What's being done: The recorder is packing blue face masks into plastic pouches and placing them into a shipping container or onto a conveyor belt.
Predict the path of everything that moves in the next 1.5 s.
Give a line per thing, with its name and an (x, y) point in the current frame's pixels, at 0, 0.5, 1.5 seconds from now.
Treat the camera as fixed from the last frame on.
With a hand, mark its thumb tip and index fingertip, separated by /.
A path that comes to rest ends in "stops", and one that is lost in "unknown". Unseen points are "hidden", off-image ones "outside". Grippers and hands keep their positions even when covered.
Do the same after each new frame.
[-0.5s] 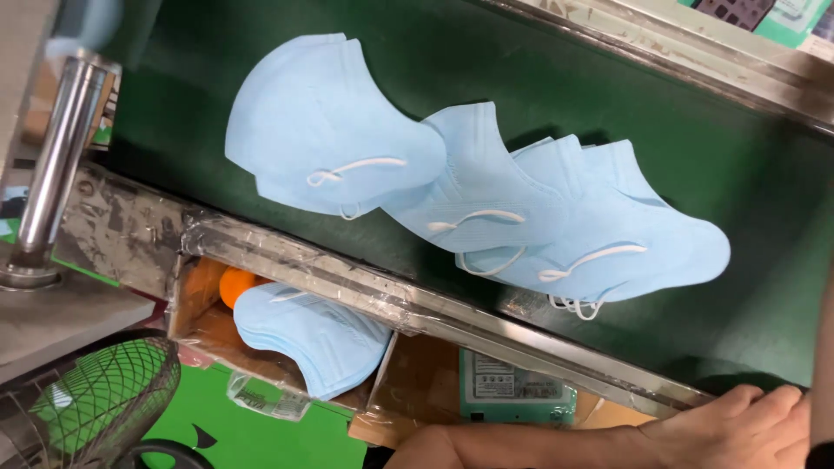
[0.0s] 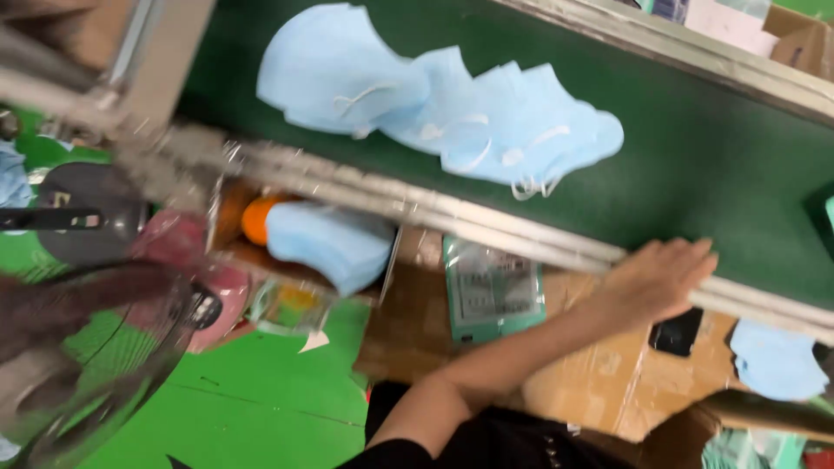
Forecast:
stack of green plastic pouches: hidden (582, 249) (481, 196)
left hand: (684, 298)/(705, 260) (491, 278)/(519, 257) (528, 63)/(527, 44)

